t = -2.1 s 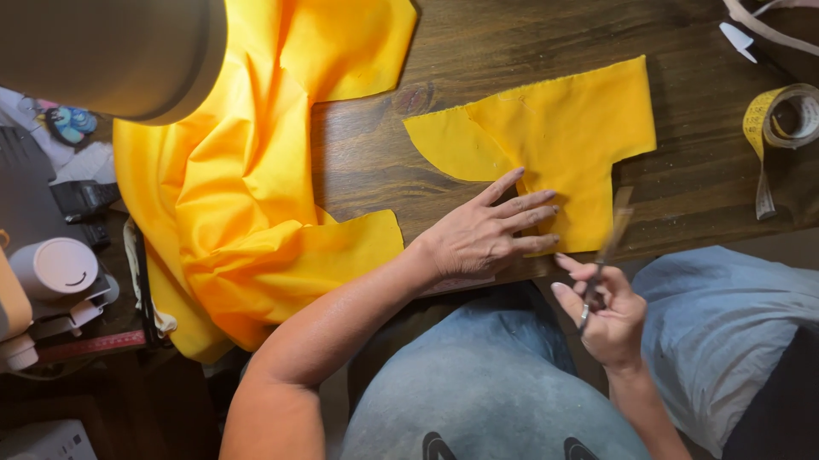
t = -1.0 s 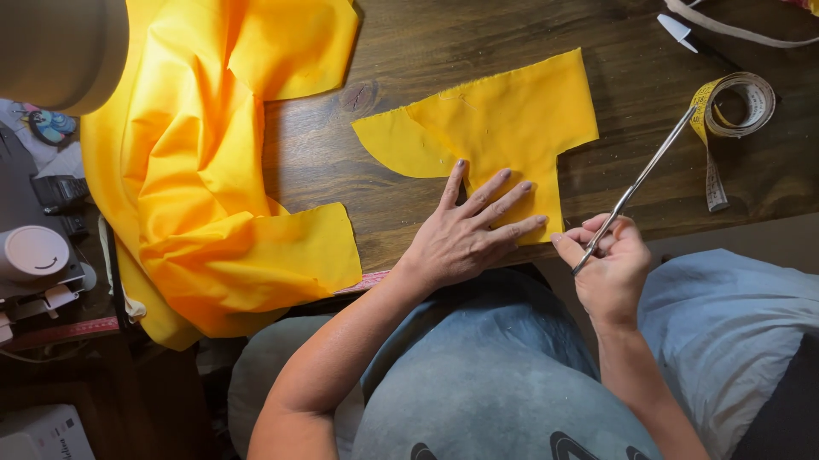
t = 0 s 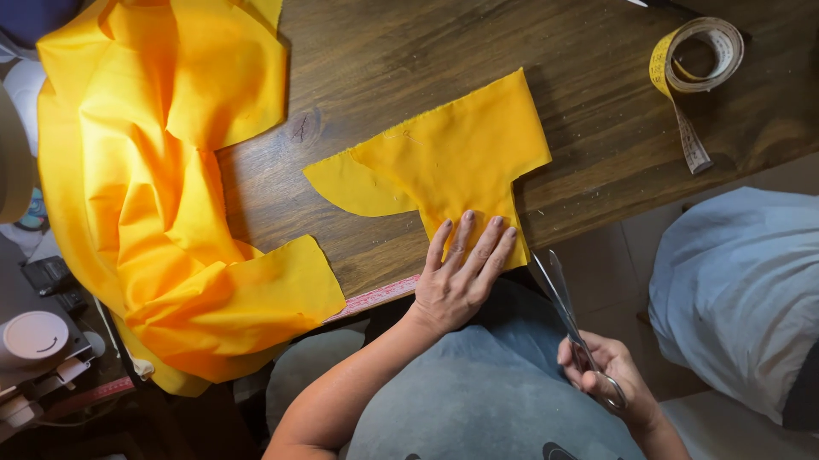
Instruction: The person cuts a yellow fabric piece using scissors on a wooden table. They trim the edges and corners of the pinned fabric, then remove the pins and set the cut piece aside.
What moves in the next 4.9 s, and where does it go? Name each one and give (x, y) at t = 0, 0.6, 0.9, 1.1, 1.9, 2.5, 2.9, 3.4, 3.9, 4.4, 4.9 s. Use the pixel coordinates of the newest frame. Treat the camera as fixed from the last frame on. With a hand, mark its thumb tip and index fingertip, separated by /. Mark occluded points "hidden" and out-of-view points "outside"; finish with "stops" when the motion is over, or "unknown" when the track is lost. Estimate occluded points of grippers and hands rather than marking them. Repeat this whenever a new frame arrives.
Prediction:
metal scissors: (571, 327) (547, 317) (549, 313) (550, 316) (553, 318) (553, 312) (554, 316) (546, 300) (551, 303) (552, 307) (546, 297)
left hand: (494, 261)/(513, 231) (502, 258)/(520, 226) (500, 261)/(523, 230) (496, 260)/(519, 229) (513, 254)/(523, 247) stops
right hand: (587, 382)/(562, 366) (541, 354)/(528, 339) (540, 346)/(536, 338) (545, 356)/(539, 343) (548, 355)/(541, 347) (542, 349)/(546, 344) (537, 349)/(550, 356) (537, 342)/(540, 333) (540, 341)/(547, 338) (534, 341)/(549, 347) (535, 342)/(540, 333)

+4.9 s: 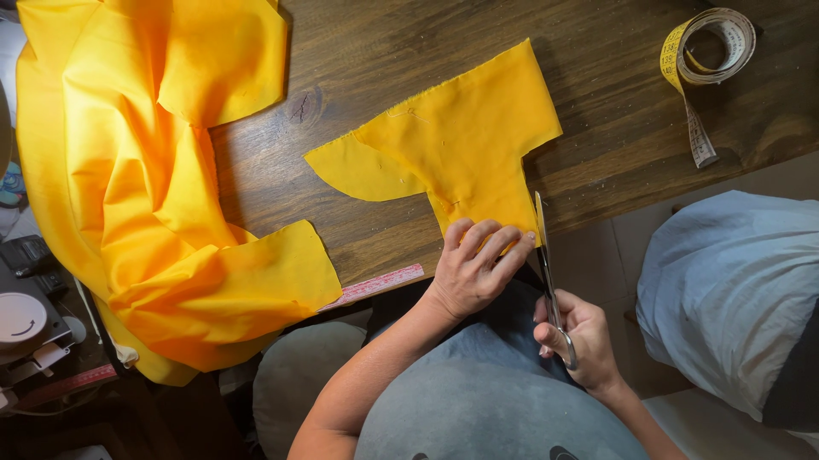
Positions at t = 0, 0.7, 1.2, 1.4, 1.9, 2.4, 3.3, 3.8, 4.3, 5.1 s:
metal scissors: (549, 287) (551, 284) (550, 282) (550, 283) (548, 276) (546, 268) (544, 261) (547, 270) (605, 296) (540, 297)
pinned yellow fabric piece: (473, 137) (473, 135) (476, 136) (475, 136) (485, 136) (484, 136) (490, 135) (492, 139) (519, 143) (495, 90)
left hand: (519, 247)/(531, 238) (518, 247)/(530, 237) (519, 247)/(531, 237) (520, 247)/(530, 237) (520, 248)/(531, 237) (522, 251)/(531, 240) (523, 249)/(532, 241) (518, 246)/(529, 240) (519, 243)/(537, 234) (441, 174)/(474, 134)
right hand: (539, 332)/(541, 324) (533, 321)/(547, 325) (533, 324)/(542, 326) (538, 326)/(544, 322) (526, 314)/(542, 321) (524, 305)/(529, 305) (521, 298)/(524, 300) (527, 309)/(530, 308) (605, 340)/(581, 327) (546, 338)/(536, 330)

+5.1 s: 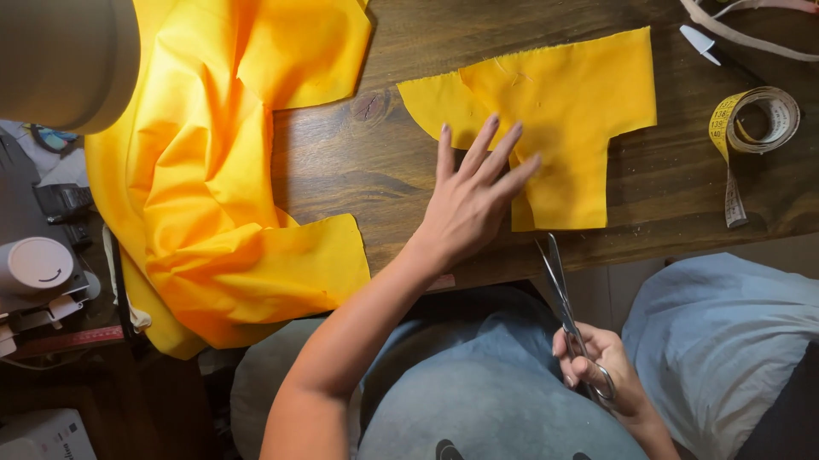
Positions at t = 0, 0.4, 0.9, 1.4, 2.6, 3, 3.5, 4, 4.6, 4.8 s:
metal scissors: (569, 323) (554, 316) (545, 293) (543, 307) (610, 334) (573, 345) (541, 345) (533, 319) (532, 310) (531, 311)
pinned yellow fabric piece: (567, 121) (559, 122) (562, 121) (563, 109) (519, 121) (524, 124) (525, 122) (519, 124) stops
left hand: (496, 190)/(538, 158) (497, 220)/(523, 211) (502, 203)/(536, 195) (566, 190)/(592, 174) (552, 162)/(560, 103) (546, 233)/(567, 172) (531, 220)/(559, 163) (541, 224)/(557, 164) (531, 220)/(551, 160) (531, 220)/(551, 160)
right hand: (574, 363)/(557, 354) (557, 356)/(544, 349) (537, 334)/(533, 324) (529, 341)/(532, 336) (590, 367)/(591, 359) (575, 389)/(566, 383) (533, 380)/(521, 372) (518, 352)/(517, 345) (510, 348)/(513, 341) (510, 349)/(512, 344)

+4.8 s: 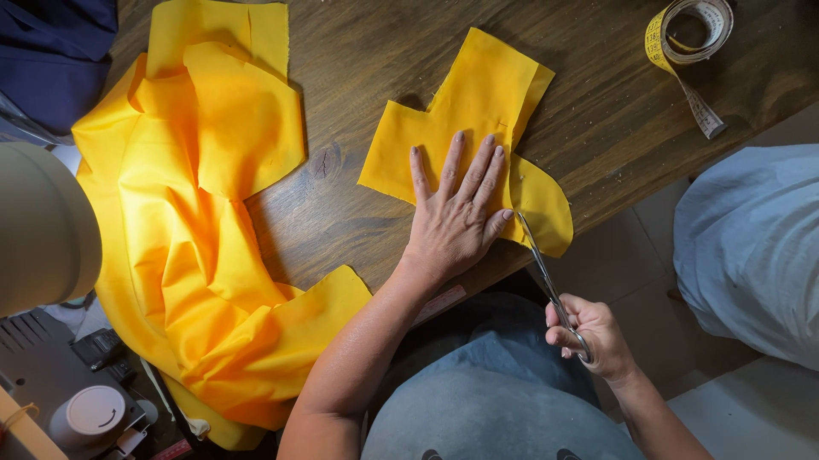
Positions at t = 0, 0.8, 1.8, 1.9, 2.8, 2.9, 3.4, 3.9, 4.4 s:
metal scissors: (553, 291) (544, 281) (530, 267) (526, 260) (512, 247) (512, 247) (509, 239) (509, 235) (516, 241)
left hand: (511, 211)/(504, 150) (504, 209)/(504, 149) (503, 209)/(503, 151) (502, 209)/(504, 151) (504, 179)/(517, 117) (504, 178)/(515, 115) (503, 179)/(511, 114) (503, 174)/(506, 112) (495, 169)/(502, 112)
right hand: (545, 336)/(548, 329) (536, 327)/(539, 316) (516, 311)/(520, 303) (509, 303)/(516, 299) (482, 277)/(505, 291) (480, 277)/(503, 294) (484, 264)/(497, 279) (486, 269)/(500, 275) (493, 271)/(516, 285)

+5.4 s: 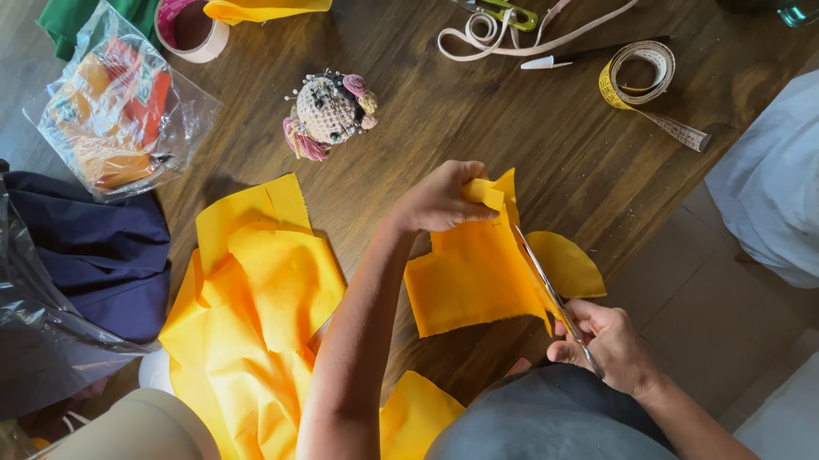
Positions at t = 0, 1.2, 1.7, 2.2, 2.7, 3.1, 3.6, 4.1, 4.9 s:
metal scissors: (553, 296) (558, 278) (555, 276) (551, 269) (555, 268) (550, 268) (541, 254) (537, 254) (527, 245)
pinned yellow fabric piece: (476, 262) (485, 268) (484, 272) (482, 274) stops
left hand: (497, 217)/(474, 199) (496, 225)/(500, 210) (496, 228)/(499, 212) (493, 228)/(495, 207) (483, 220)/(489, 215) (482, 220)/(490, 216) (480, 227)/(488, 219) (476, 229)/(486, 216) (470, 223)/(483, 220)
right hand: (541, 348)/(564, 341) (556, 341)/(579, 306) (546, 342)/(577, 301) (542, 330)/(574, 289) (547, 322)/(578, 292) (541, 334)/(576, 285) (539, 325)/(565, 266) (535, 314)/(569, 269) (522, 312)/(557, 258)

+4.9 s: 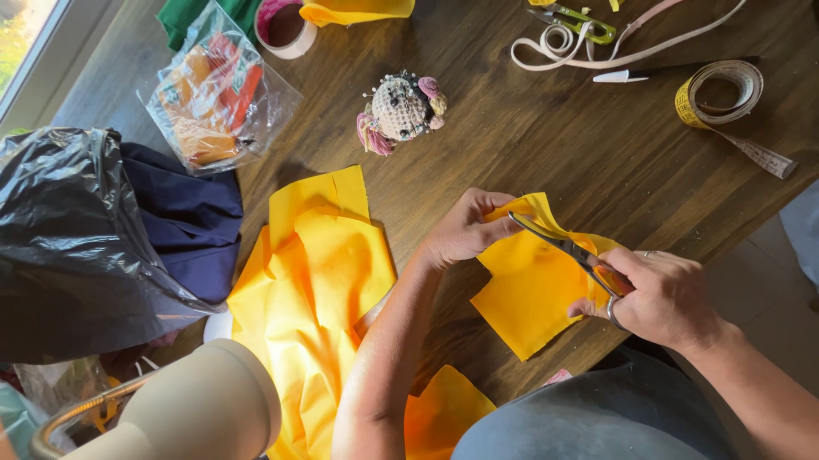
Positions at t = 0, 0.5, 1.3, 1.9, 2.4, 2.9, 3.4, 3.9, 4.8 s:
metal scissors: (578, 254) (582, 251) (566, 242) (642, 186) (633, 146) stops
pinned yellow fabric piece: (529, 279) (530, 276) (527, 275) (511, 264) (510, 284) (489, 304) (483, 308) (539, 304) (559, 281)
curved yellow fabric scrap: (603, 245) (603, 245) (603, 245) (603, 245) (603, 245) (603, 245) (616, 292) (614, 227) hidden
thin triangular yellow fabric scrap: hidden hidden hidden (549, 184) (549, 184) (549, 184) (549, 184) (598, 174) (628, 116)
left hand: (525, 224)/(538, 223) (531, 227)/(547, 221) (522, 215)/(536, 214) (459, 196)/(466, 194) (553, 336)/(519, 262) (557, 360)/(523, 289) (536, 329)/(522, 297) (650, 345)/(617, 290) (704, 318)/(661, 263)
right hand: (568, 318)/(610, 269) (572, 303)/(611, 273) (550, 296)/(595, 263) (644, 250)/(671, 218) (619, 263)/(596, 188) (618, 260)/(602, 224) (622, 246)/(630, 244) (612, 214)/(596, 229) (657, 54)/(639, 48)

